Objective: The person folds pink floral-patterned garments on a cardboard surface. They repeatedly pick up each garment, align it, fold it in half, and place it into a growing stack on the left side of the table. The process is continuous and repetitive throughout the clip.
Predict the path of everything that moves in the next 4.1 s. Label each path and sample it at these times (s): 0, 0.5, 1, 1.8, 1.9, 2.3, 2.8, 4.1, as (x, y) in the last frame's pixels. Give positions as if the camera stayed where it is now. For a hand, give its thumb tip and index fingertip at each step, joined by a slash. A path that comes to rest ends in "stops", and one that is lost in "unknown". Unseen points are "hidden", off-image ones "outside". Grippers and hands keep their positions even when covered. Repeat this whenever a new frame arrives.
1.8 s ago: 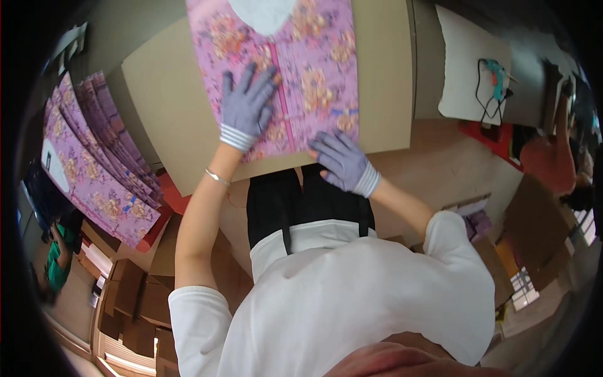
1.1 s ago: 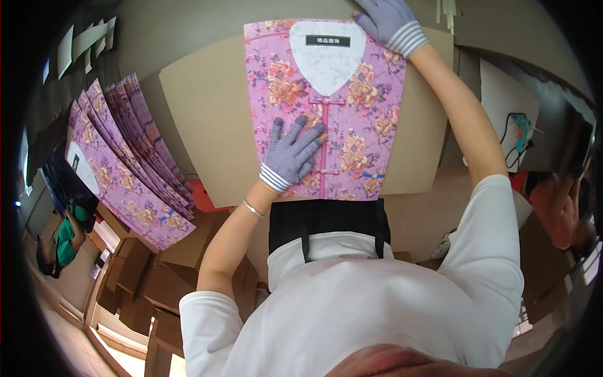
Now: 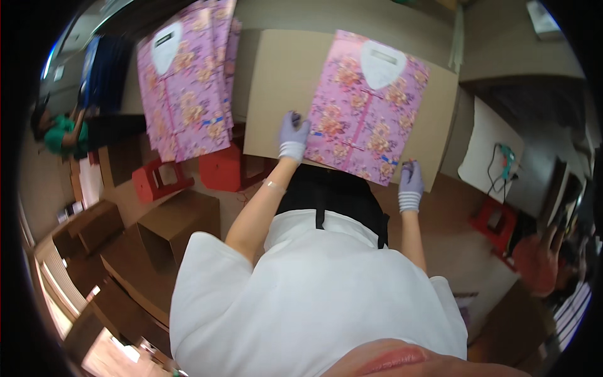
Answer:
pink floral paper garment: (366, 106) (187, 82) (174, 83) stops
pink floral paper garment with tan backing: (292, 80) (292, 80) (292, 80) (354, 109) (357, 110) (384, 127) (368, 114) (360, 118)
left hand: (304, 128)/(297, 117) (165, 128)/(157, 121) (221, 122)/(217, 105) (322, 153)/(327, 129) (320, 147)/(321, 123) (254, 98)/(246, 90) (334, 121)/(335, 103) (275, 80)/(270, 63)
right hand: (401, 168)/(405, 160) (270, 115)/(267, 104) (449, 147)/(459, 145) (434, 138)/(447, 132) (439, 143)/(450, 133) (491, 183)/(500, 173) (395, 123)/(401, 106) (459, 118)/(467, 107)

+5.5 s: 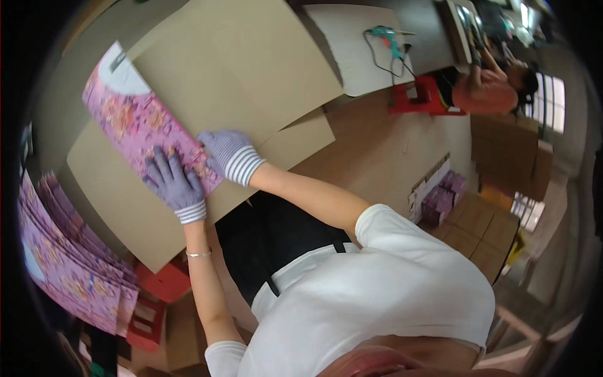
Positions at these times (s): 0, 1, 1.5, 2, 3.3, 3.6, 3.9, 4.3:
pink floral paper garment with tan backing: (193, 94) (195, 99) (195, 100) (194, 100) (189, 91) (180, 110) (179, 111) (176, 118)
left hand: (187, 167)/(170, 146) (184, 172)/(168, 152) (183, 172)/(167, 152) (183, 172)/(168, 152) (185, 172)/(170, 152) (205, 175)/(187, 149) (171, 136)/(156, 106) (116, 82)/(105, 64)
right hand: (207, 157)/(207, 142) (207, 163)/(206, 148) (206, 163)/(204, 149) (207, 165)/(204, 149) (205, 161)/(207, 149) (212, 165)/(212, 153) (220, 168)/(221, 158) (217, 171)/(219, 162)

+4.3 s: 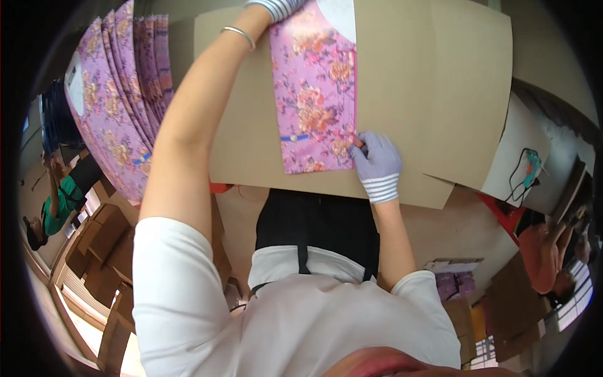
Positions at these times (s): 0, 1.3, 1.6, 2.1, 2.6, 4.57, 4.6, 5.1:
pink floral paper garment with tan backing: (358, 75) (358, 113) (362, 110) (363, 91) (364, 71) (347, 76) stops
left hand: outside (332, 108)/(333, 77) (332, 109)/(332, 78) (339, 123)/(358, 105) (340, 118)/(353, 92) (339, 62)/(342, 36) stops
right hand: (352, 147)/(361, 143) (440, 119)/(455, 92) (365, 111)/(395, 76) (376, 87)/(392, 60) (380, 59)/(390, 38) (361, 91)/(371, 70) (360, 90)/(370, 69) outside

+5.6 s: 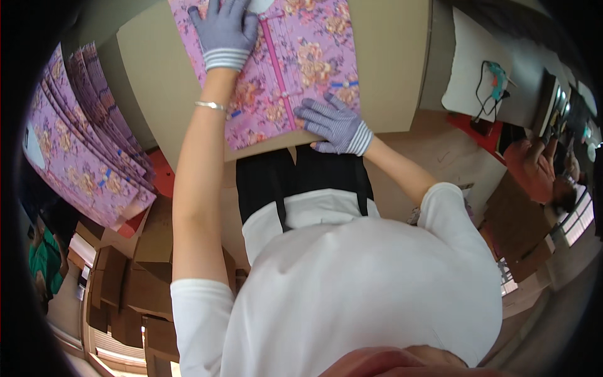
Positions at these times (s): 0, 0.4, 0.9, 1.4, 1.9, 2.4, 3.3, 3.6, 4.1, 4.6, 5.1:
pink floral paper garment with tan backing: (273, 52) (274, 52) (276, 54) (276, 53) (250, 57) (85, 130) (75, 178) stops
pink floral paper garment with tan backing: (165, 85) (165, 85) (165, 85) (165, 85) (165, 85) (165, 85) (165, 85) (282, 55) (316, 60) (302, 67) (291, 71)
left hand: (249, 17)/outside (266, 71)/(281, 49) (269, 74)/(283, 53) (263, 60)/(276, 45) (209, 129)/(188, 118) (84, 192)/(76, 192) (256, 116)/(241, 92) (254, 118)/(244, 89) (220, 110)/(196, 95) (169, 114)/(153, 101) (262, 75)/(240, 48)
right hand: (313, 141)/(302, 116) (366, 105)/(355, 108) outside (364, 128)/(358, 131) (327, 87)/(324, 79) (226, 115)/(220, 98) (401, 64)/(417, 53) (404, 60)/(423, 53) (474, 119)/(489, 104) (435, 79)/(444, 55) (313, 62)/(309, 42)

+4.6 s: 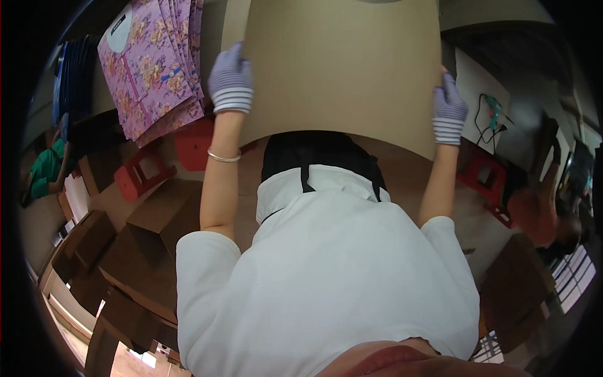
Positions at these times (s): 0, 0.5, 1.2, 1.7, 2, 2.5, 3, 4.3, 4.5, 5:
pink floral paper garment with tan backing: (344, 66) (334, 75) (331, 63) (335, 62) (342, 74) (344, 78) (343, 80) (341, 48) (338, 44) (337, 53)
left hand: (250, 58)/(243, 45) (316, 66)/(307, 44) (287, 61)/(276, 41) (284, 23)/(282, 4) (334, 50)/(335, 29) (331, 75)/(333, 56) (332, 74)/(332, 56) (325, 80)/(334, 53) (325, 100)/(326, 71) (315, 61)/(314, 38)
right hand: (434, 86)/(441, 70) (352, 66)/(352, 53) (406, 71)/(416, 58) (446, 49)/(454, 38) (340, 86)/(345, 78) (338, 80)/(345, 75) (339, 81)/(346, 74) (340, 90)/(346, 77) (381, 80)/(385, 70) (454, 52)/(449, 47)

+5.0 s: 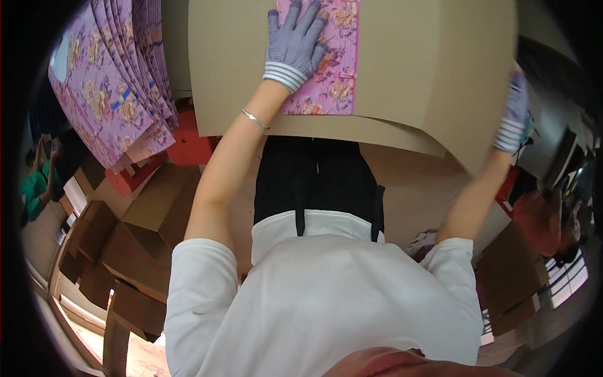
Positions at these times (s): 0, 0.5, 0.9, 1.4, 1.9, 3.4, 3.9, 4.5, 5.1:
pink floral paper garment with tan backing: (358, 42) (360, 38) (360, 32) (360, 30) (358, 33) (324, 19) (122, 66) (135, 95) (123, 76)
left hand: (322, 46)/(322, 14) (325, 48)/(326, 18) (326, 52)/(325, 23) (327, 52)/(325, 24) (342, 48)/(352, 22) (248, 87)/(225, 63) (90, 129)/(82, 125) (102, 82)/(87, 68) (74, 56)/(81, 41)
right hand: (511, 67)/(501, 54) (368, 38)/(392, 15) (365, 30)/(385, 11) (365, 28)/(383, 8) (368, 73)/(375, 42) (406, 59)/(390, 61) (159, 72)/(157, 71) (432, 119)/(431, 114) (155, 91)/(165, 97)

